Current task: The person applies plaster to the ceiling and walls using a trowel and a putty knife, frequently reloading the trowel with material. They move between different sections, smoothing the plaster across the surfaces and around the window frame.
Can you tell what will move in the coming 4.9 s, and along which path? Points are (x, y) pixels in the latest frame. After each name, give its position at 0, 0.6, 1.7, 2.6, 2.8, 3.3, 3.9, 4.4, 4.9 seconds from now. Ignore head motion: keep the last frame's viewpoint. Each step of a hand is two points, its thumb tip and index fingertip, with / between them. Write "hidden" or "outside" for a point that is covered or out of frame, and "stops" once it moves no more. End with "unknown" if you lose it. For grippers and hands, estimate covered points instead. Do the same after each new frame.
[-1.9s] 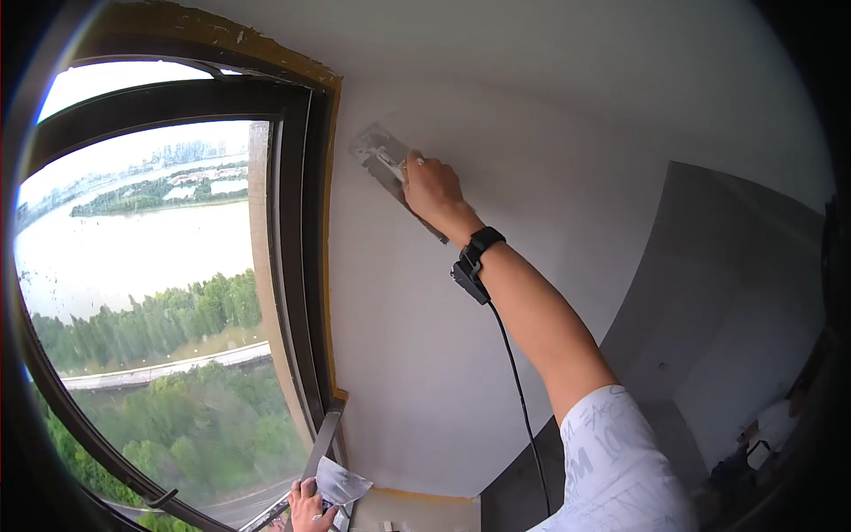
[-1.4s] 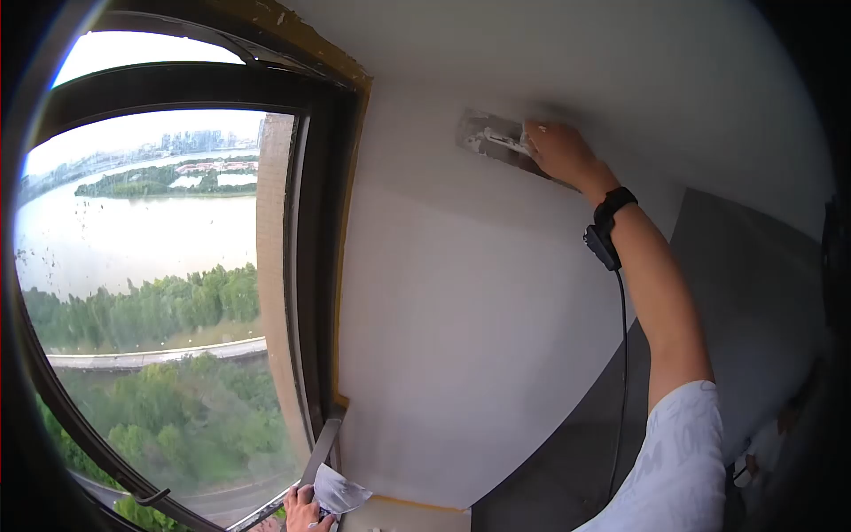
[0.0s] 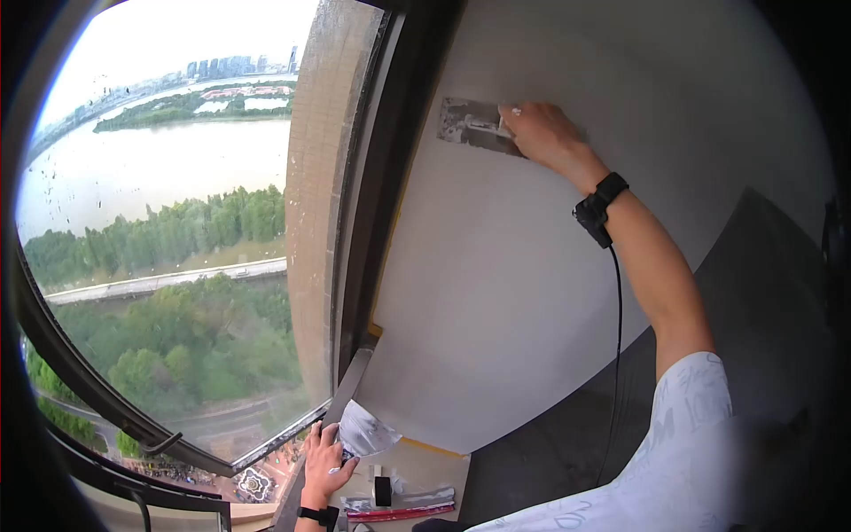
rectangular steel plastering trowel: (497, 130) (631, 88) (663, 94) (763, 245) (739, 200) (692, 167) (646, 104) (557, 257) (695, 140)
right hand: (518, 126)/(514, 123) (650, 94)/(652, 86) (664, 100)/(660, 85) (774, 250)/(777, 242) (753, 208)/(756, 202) (705, 174)/(706, 167) (663, 112)/(665, 106) (561, 259)/(559, 255) (706, 149)/(712, 138)

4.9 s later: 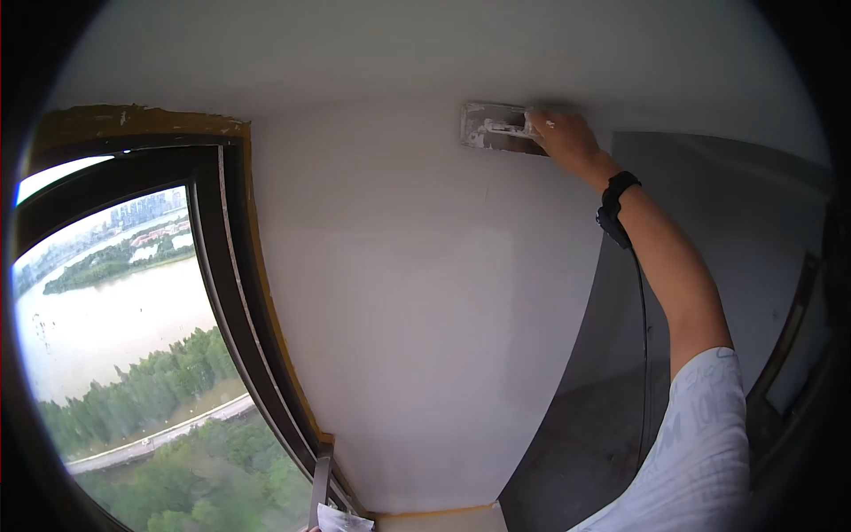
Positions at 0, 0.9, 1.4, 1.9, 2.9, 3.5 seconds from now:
rectangular steel plastering trowel: (516, 130) (551, 159) (614, 170) (658, 181) (569, 271) (620, 468)
wide putty knife with dark handle: (340, 523) (341, 526) (341, 522) (341, 518) (344, 531) (527, 503)
right hand: (533, 130)/(534, 116) (574, 162)/(574, 155) unknown

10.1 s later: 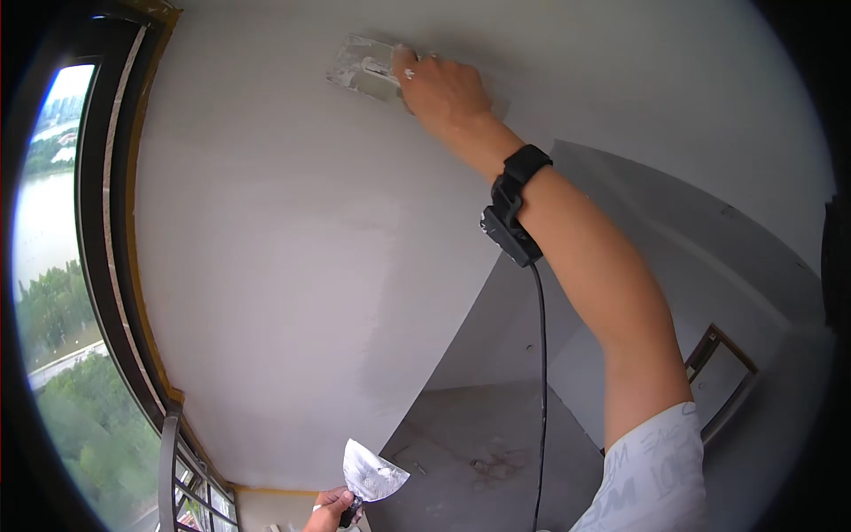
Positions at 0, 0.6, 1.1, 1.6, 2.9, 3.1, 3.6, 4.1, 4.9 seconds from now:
rectangular steel plastering trowel: (406, 80) (567, 178) (468, 465) (546, 291) outside outside outside outside outside
wide putty knife with dark handle: (368, 479) (369, 479) (456, 426) (319, 465) outside outside outside outside outside
left hand: (350, 492)/(361, 504) (349, 489)/(360, 504) (428, 471)/(438, 478) (319, 483)/(337, 488) outside outside outside outside outside
right hand: (428, 83)/(423, 63) (585, 183)/(586, 166) (493, 449)/(494, 426) (551, 288)/(554, 295) outside outside outside outside outside

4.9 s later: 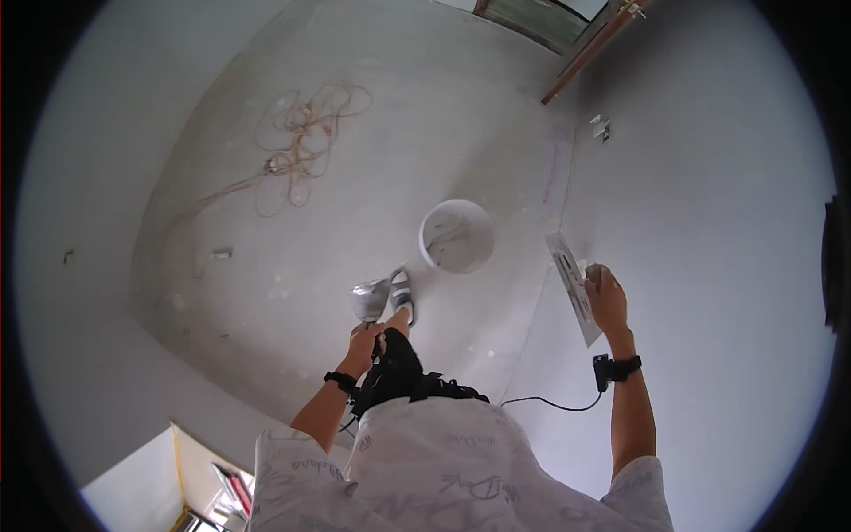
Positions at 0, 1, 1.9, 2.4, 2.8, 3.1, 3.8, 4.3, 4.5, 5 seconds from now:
rectangular steel plastering trowel: (576, 289) (507, 242) (615, 292) (489, 229) (425, 340) (426, 478) outside outside outside hidden
wide putty knife with dark handle: (371, 306) (453, 278) (582, 319) (516, 310) (371, 403) (451, 514) outside hidden hidden hidden
left hand: (381, 323)/(379, 328) (471, 285)/(472, 293) (554, 334)/(548, 363) (538, 362)/(543, 356) (421, 406)/(413, 407) (457, 530)/outside outside unknown
right hand: (583, 283)/(590, 275) (497, 238)/(507, 243) (640, 275)/(643, 260) (506, 218)/(497, 214) (461, 356)/(427, 351) (444, 475)/(423, 504) outside outside outside unknown

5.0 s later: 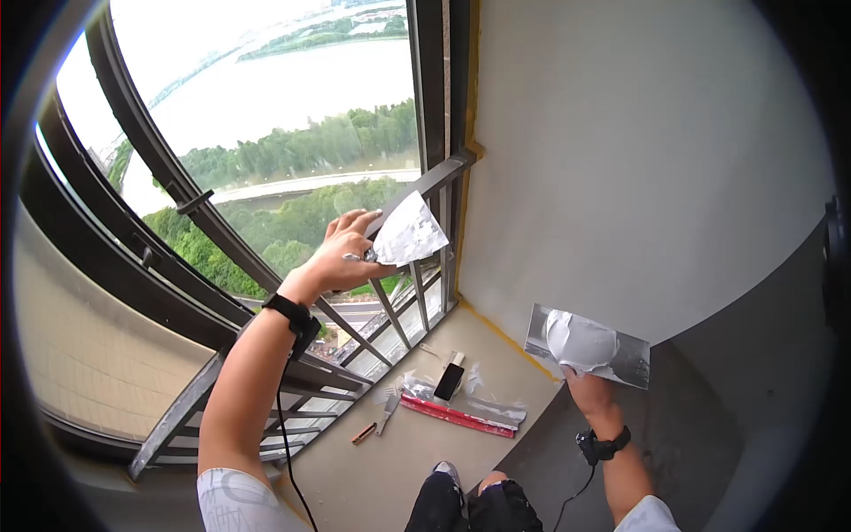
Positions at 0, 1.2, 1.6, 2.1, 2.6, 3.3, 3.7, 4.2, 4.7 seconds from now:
rectangular steel plastering trowel: (588, 346) (514, 208) (522, 148) (516, 40) outside outside outside hidden outside
left hand: (389, 272)/(376, 255) (368, 252)/(363, 246) (368, 251)/(363, 247) (367, 252)/(365, 248) (367, 252)/(367, 246) (370, 253)/(369, 248) (374, 255)/(374, 249) stops
right hand: (561, 369)/(569, 348) (492, 223)/(501, 218) (494, 170)/(508, 169) (492, 67)/(503, 70) outside outside outside unknown

